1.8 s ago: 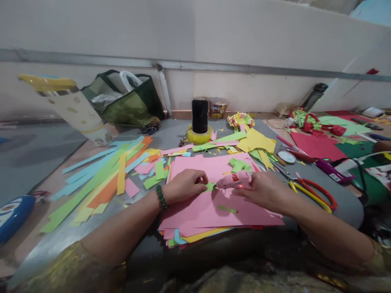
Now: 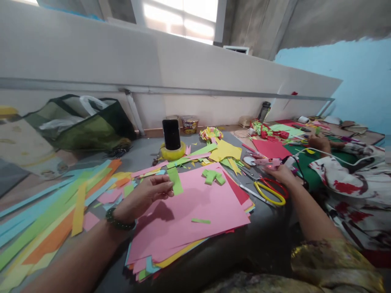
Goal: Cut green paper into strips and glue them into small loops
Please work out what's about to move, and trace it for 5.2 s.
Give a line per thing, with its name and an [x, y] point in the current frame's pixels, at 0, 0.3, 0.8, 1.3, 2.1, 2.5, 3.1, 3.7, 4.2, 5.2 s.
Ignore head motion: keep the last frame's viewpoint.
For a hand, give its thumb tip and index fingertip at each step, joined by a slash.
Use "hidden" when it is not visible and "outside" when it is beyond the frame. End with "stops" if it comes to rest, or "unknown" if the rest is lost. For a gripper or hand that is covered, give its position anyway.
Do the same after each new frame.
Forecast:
pink hot glue gun: [264, 167] [272, 165] stops
short green paper strip: [175, 181] [178, 182] [178, 183] [183, 181] [184, 184] [185, 188] [187, 187] [214, 155] [221, 163] [216, 156]
left hand: [179, 185]/[170, 188] [180, 184]/[171, 189] [180, 184]/[175, 190] [183, 186]/[182, 190] [182, 188]/[183, 193] [182, 190]/[187, 194] [185, 189]/[186, 191] [185, 189]/[182, 186] [195, 210]/[199, 194] [206, 182]/[208, 176]

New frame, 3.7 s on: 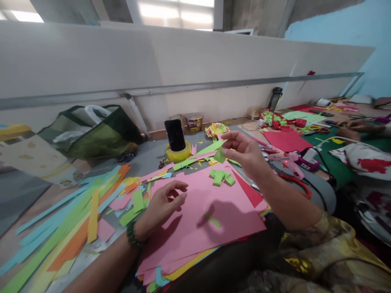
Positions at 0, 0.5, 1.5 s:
short green paper strip: [220, 155] [228, 163] [223, 154]
left hand: [190, 194]/[188, 190] [204, 215]/[207, 197] [214, 183]/[216, 176]
right hand: [218, 153]/[219, 142] [228, 160]/[227, 150] [221, 148]/[220, 139]

